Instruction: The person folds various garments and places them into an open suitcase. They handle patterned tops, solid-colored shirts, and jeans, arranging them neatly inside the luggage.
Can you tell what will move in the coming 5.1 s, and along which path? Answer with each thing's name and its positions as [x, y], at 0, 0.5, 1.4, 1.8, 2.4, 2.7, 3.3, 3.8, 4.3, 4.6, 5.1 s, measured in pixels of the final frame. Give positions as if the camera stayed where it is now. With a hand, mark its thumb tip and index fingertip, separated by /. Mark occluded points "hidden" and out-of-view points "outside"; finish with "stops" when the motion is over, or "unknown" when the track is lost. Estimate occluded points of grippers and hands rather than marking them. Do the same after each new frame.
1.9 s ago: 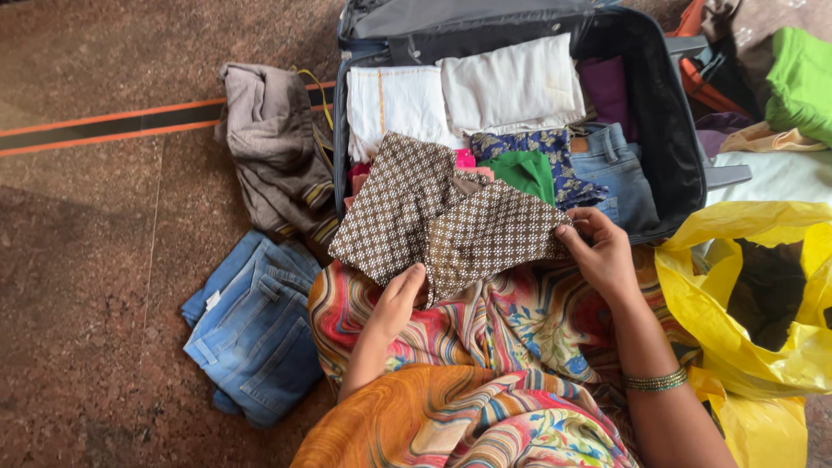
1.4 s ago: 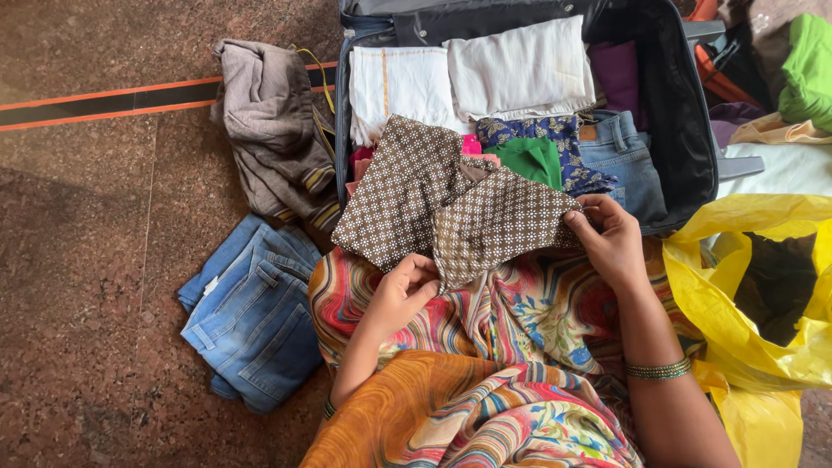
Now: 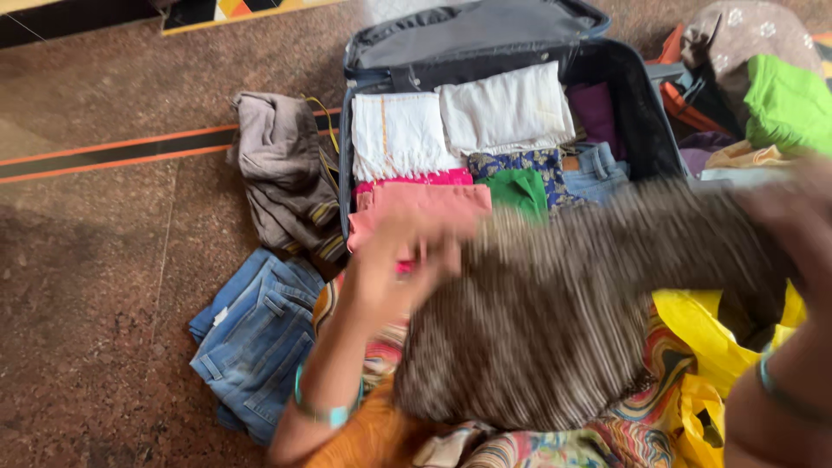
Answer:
brown and white patterned blouse: [546, 312] [507, 162] [477, 222] [485, 221] [487, 216] [487, 204] [490, 195] [475, 152] [428, 235] [450, 246] [453, 239]
left hand: [459, 247]/[462, 222] [428, 227]/[431, 208] [465, 298]/[505, 272] [466, 299]/[510, 267] [464, 285]/[487, 255] [454, 234]/[439, 230] [445, 225]/[423, 201] [395, 234]/[406, 208] [389, 259]/[436, 225] [391, 257]/[443, 224] [436, 244]/[441, 220]
right hand: [736, 159]/[742, 150] [596, 282]/[586, 269] [557, 260]/[548, 250] [528, 211]/[537, 206] [515, 277]/[507, 256] [509, 231]/[527, 215] [459, 262]/[468, 214] [501, 195]/[508, 167] [448, 282]/[440, 247] [454, 243]/[467, 225] [475, 225]/[479, 214]

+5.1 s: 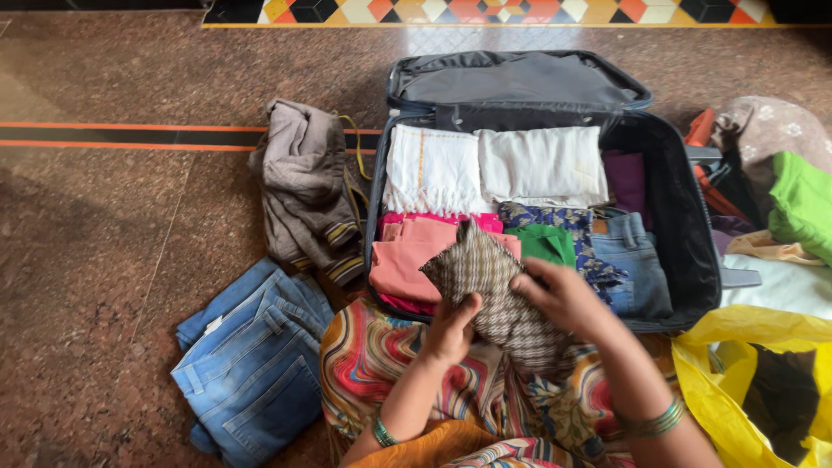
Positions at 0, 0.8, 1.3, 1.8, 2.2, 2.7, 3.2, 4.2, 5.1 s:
brown and white patterned blouse: [487, 289] [444, 270] [454, 271] [452, 273] [450, 276] [448, 276] [449, 271] stops
left hand: [472, 292]/[476, 266] [431, 285]/[417, 245] [437, 301]/[414, 256] [434, 300]/[413, 255] [436, 249]/[410, 225] [440, 250]/[412, 221] [444, 244]/[414, 214] [537, 322]/[547, 296] [561, 332]/[543, 321]
right hand: [514, 279]/[516, 267] [452, 281]/[435, 252] [443, 304]/[428, 264] [444, 303]/[429, 264] [445, 302]/[433, 273] [455, 270]/[453, 231] [456, 264]/[453, 226] [584, 347]/[587, 317] [564, 334]/[571, 315]

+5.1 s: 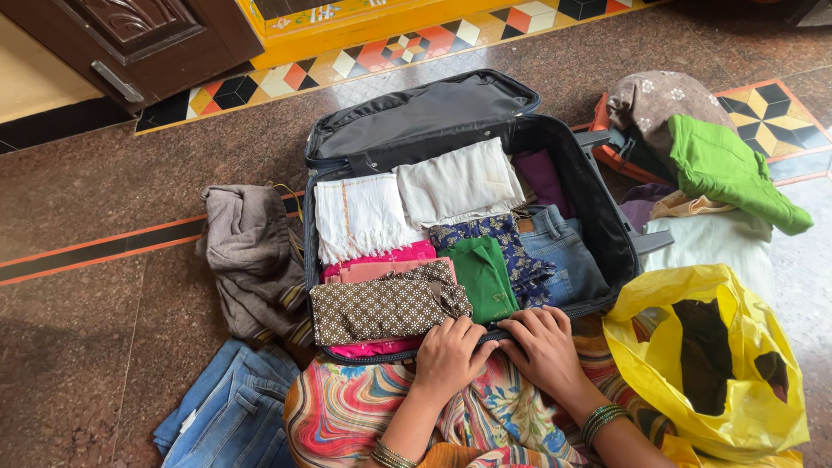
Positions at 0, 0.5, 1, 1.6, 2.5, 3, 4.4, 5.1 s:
dark purple floral blouse: [705, 351] [705, 351] [705, 351] [688, 371] [732, 366] hidden [420, 367] [424, 377]
left hand: [496, 343]/[479, 336] [495, 342]/[480, 336] [491, 342]/[477, 332] [488, 340]/[474, 332] [495, 348]/[479, 342] [488, 348]/[474, 338] [264, 364]/[263, 351] [485, 355]/[466, 330]
right hand: [502, 342]/[504, 323] [500, 343]/[503, 323] [506, 345]/[506, 323] [686, 323]/[679, 299] [710, 339]/[729, 335] [705, 350]/[680, 340] [521, 346]/[526, 327] [490, 416]/[493, 388]

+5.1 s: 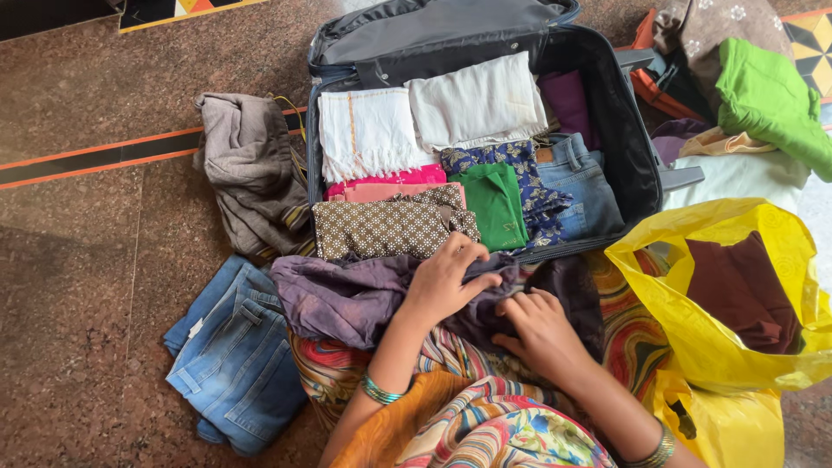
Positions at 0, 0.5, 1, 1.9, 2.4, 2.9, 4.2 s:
dark purple floral blouse: [435, 299] [457, 285] [445, 288] [454, 289] [454, 284] [445, 285] [461, 205]
left hand: [499, 281]/[481, 256] [394, 234]/[389, 236] [415, 244]/[419, 231] [449, 271]/[427, 277] [390, 255]/[381, 247] [307, 282]/[295, 282] [336, 267]/[349, 267]
right hand: [497, 340]/[503, 315] [594, 277]/[605, 257] [541, 263]/[543, 252] [498, 235]/[501, 227] [506, 215]/[515, 207] [507, 213]/[515, 207] [574, 249]/[564, 247]

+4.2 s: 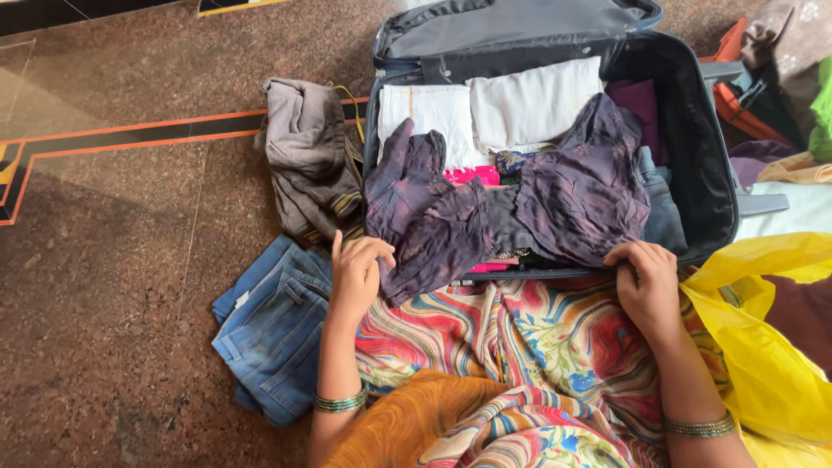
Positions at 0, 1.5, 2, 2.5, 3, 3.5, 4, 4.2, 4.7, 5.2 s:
dark purple floral blouse: [507, 208] [508, 252] [501, 254] [502, 255] [503, 255] [503, 255] [499, 254] [499, 254] [496, 275] [507, 295]
left hand: [375, 257]/[388, 258] [477, 329]/[474, 305] [475, 327]/[471, 310] [474, 323]/[476, 315] [474, 322]/[483, 316] [470, 317]/[490, 308] [470, 313]/[487, 308] [471, 317]/[486, 304] [460, 346]/[478, 334] [512, 359]/[517, 326]
right hand: [623, 267]/[613, 263] [520, 316]/[514, 304] [510, 312]/[510, 303] [505, 310]/[508, 302] [503, 316]/[502, 308] [509, 329]/[502, 317] [510, 332]/[505, 319] [555, 327]/[561, 306] [632, 392]/[619, 368] [618, 285]/[629, 269]

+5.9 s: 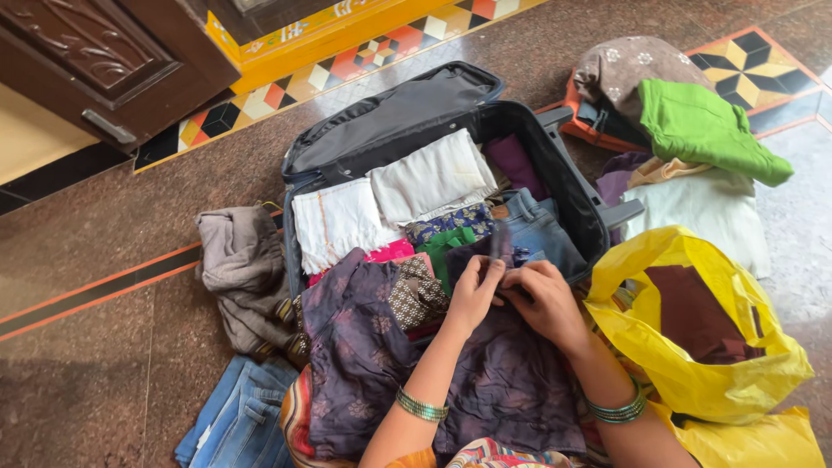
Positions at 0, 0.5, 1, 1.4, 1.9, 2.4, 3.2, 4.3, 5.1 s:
left hand: [499, 263]/[501, 268] [494, 267]/[491, 249] [482, 265]/[465, 245] [531, 284]/[512, 277] [518, 275]/[516, 272] [518, 280]/[513, 271] [461, 255]/[438, 257] [468, 304]/[453, 298] [464, 261]/[441, 252]
right hand: [510, 290]/[509, 276] [523, 266]/[518, 254] [539, 255]/[547, 250] [539, 258]/[549, 257] [539, 262]/[545, 260] [532, 271]/[532, 261] [556, 264]/[558, 260] [531, 289]/[528, 285] [547, 273]/[546, 263]

